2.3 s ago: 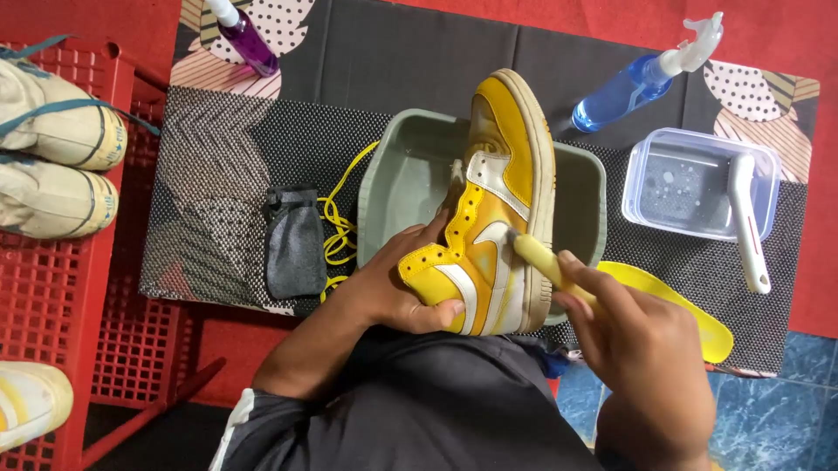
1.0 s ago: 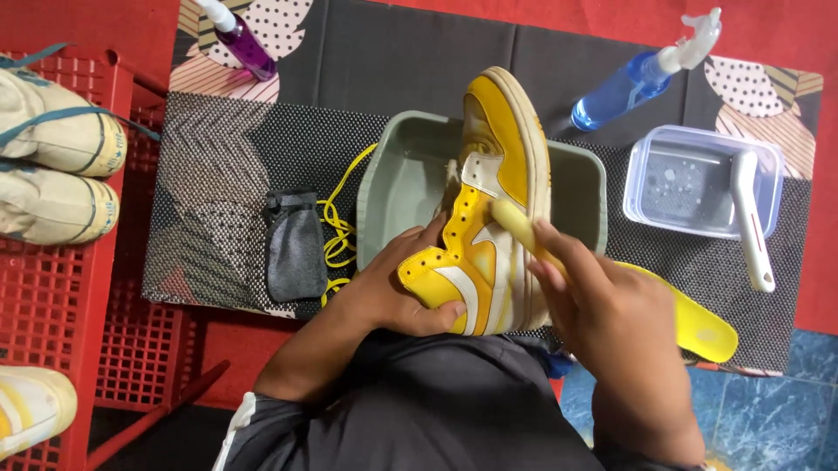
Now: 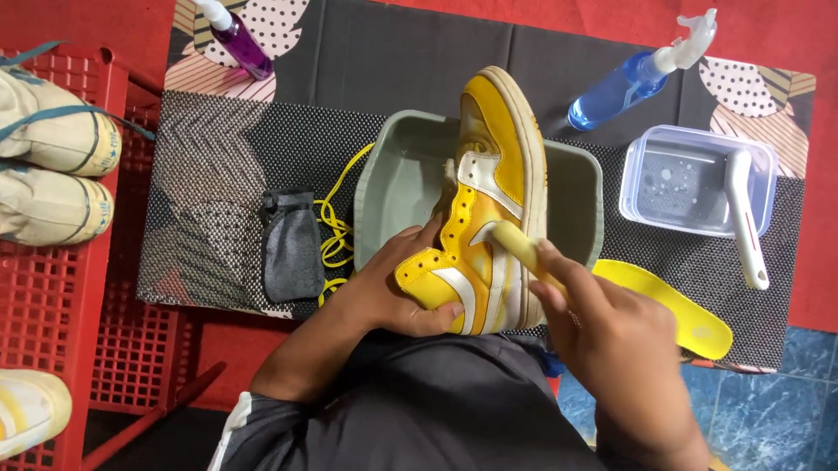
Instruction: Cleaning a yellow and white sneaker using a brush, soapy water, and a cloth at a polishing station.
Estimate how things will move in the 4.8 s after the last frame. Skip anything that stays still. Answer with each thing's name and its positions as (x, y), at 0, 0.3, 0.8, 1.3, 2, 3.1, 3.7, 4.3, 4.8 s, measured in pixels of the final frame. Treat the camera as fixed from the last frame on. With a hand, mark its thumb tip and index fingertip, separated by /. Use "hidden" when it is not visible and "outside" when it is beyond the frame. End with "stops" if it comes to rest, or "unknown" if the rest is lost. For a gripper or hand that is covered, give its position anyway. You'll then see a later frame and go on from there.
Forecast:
small yellow brush: (522, 249) (499, 200) (513, 234) (532, 255) (533, 255) (499, 201) (520, 248) (530, 270) (519, 240)
left hand: (458, 309)/(468, 219) (458, 311)/(470, 233) (458, 308)/(470, 222) (455, 309)/(474, 228) (460, 308)/(473, 229) (464, 307)/(474, 230) (461, 308)/(475, 229) (459, 309)/(474, 234) (466, 314)/(465, 246)
right hand: (541, 284)/(542, 253) (515, 233)/(521, 206) (530, 268)/(533, 240) (553, 293)/(556, 260) (553, 294)/(556, 259) (513, 234)/(519, 206) (536, 279)/(539, 252) (552, 310)/(552, 277) (540, 278)/(538, 245)

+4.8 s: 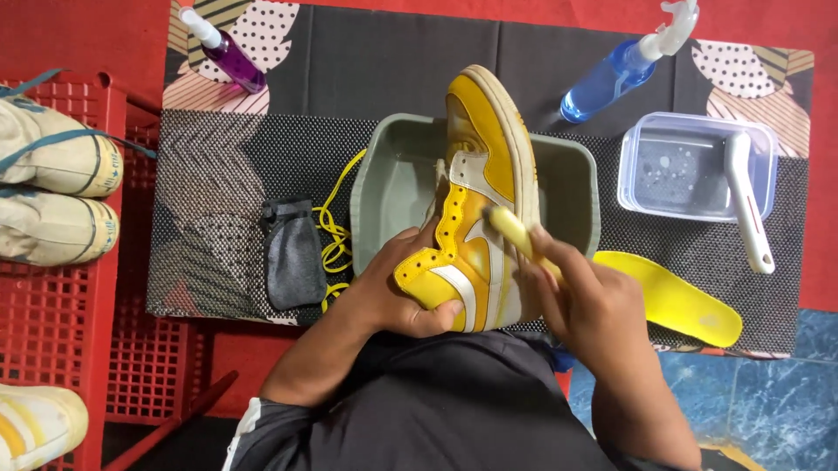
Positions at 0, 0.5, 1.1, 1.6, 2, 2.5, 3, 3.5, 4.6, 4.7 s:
small yellow brush: (516, 234) (510, 280) (526, 280) (501, 221) (510, 294) (490, 221) (501, 231) (496, 204) (496, 200) (497, 196)
left hand: (463, 310)/(461, 242) (464, 308)/(468, 239) (459, 306)/(470, 232) (462, 308)/(473, 224) (458, 309)/(469, 230) (465, 310)/(465, 236) (459, 316)/(461, 223) (457, 320)/(451, 220) (457, 319)/(454, 203) (452, 314)/(457, 206)
right hand: (539, 272)/(535, 239) (523, 317)/(522, 289) (537, 310)/(544, 280) (516, 254)/(522, 224) (529, 319)/(529, 292) (518, 259)/(505, 231) (519, 264)/(517, 238) (516, 239)/(510, 206) (513, 239)/(515, 202) (517, 235)/(516, 197)

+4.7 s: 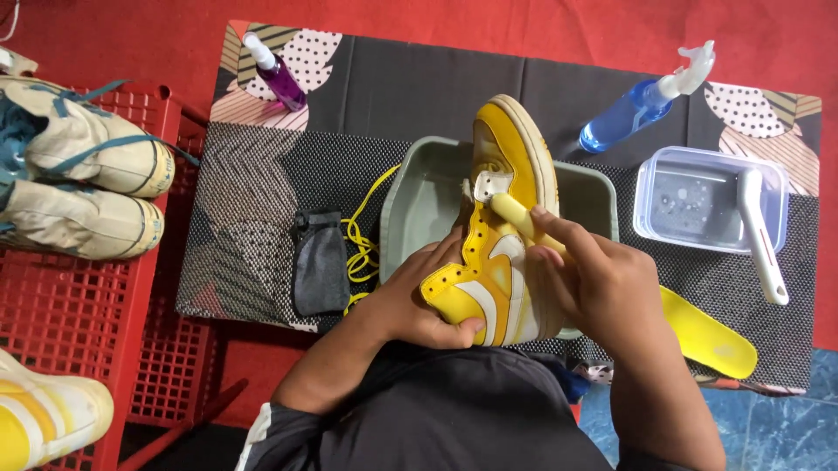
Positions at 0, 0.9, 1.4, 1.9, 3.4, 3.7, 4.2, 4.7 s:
small yellow brush: (520, 218) (511, 227) (530, 211) (504, 229) (513, 227) (500, 261) (521, 221) (497, 261)
right hand: (538, 254)/(538, 220) (526, 264)/(527, 232) (551, 246)/(549, 217) (526, 268)/(528, 233) (534, 263)/(535, 232) (526, 296)/(526, 269) (539, 259)/(540, 227) (521, 299)/(519, 266)

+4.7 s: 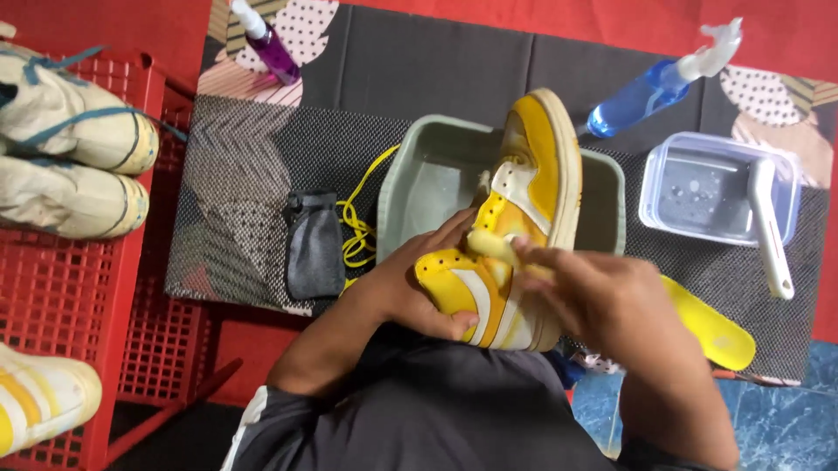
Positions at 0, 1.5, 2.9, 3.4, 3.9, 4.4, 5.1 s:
small yellow brush: (501, 250) (541, 245) (526, 210) (514, 277) (558, 229) (537, 296) (564, 270)
right hand: (526, 290)/(525, 256) (560, 284)/(564, 246) (540, 249)/(547, 213) (538, 315)/(533, 278) (575, 265)/(580, 229) (562, 333)/(558, 298) (591, 303)/(587, 268)

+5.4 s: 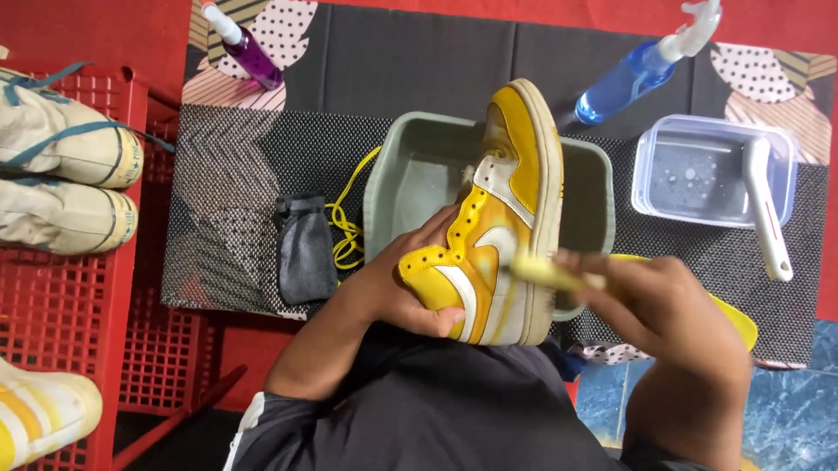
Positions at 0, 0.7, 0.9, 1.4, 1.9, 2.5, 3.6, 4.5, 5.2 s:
small yellow brush: (547, 273) (539, 253) (537, 283) (543, 232) (517, 291) (521, 257) (531, 232) (509, 246) (492, 258)
right hand: (581, 301)/(563, 264) (563, 284)/(562, 245) (570, 308)/(551, 275) (561, 268)/(564, 228) (557, 310)/(528, 278) (558, 288)/(540, 250) (562, 267)/(546, 225) (547, 278)/(526, 243) (523, 292)/(502, 251)

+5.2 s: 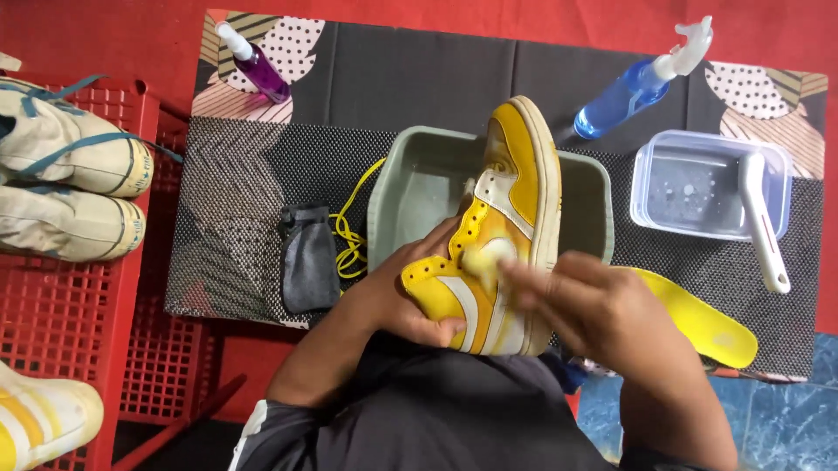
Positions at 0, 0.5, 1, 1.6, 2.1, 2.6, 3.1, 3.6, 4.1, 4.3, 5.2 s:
small yellow brush: (496, 270) (527, 228) (509, 274) (522, 278) (531, 311) (519, 304) (506, 313) (523, 248) (508, 257) (513, 246) (647, 237)
right hand: (526, 303)/(506, 262) (552, 263)/(543, 235) (548, 304)/(525, 276) (554, 319)/(538, 284) (573, 343)/(544, 304) (560, 340)/(533, 306) (548, 353)/(518, 315) (562, 283)/(538, 252) (546, 302)/(522, 262) (555, 284)/(529, 251) (654, 263)/(680, 229)

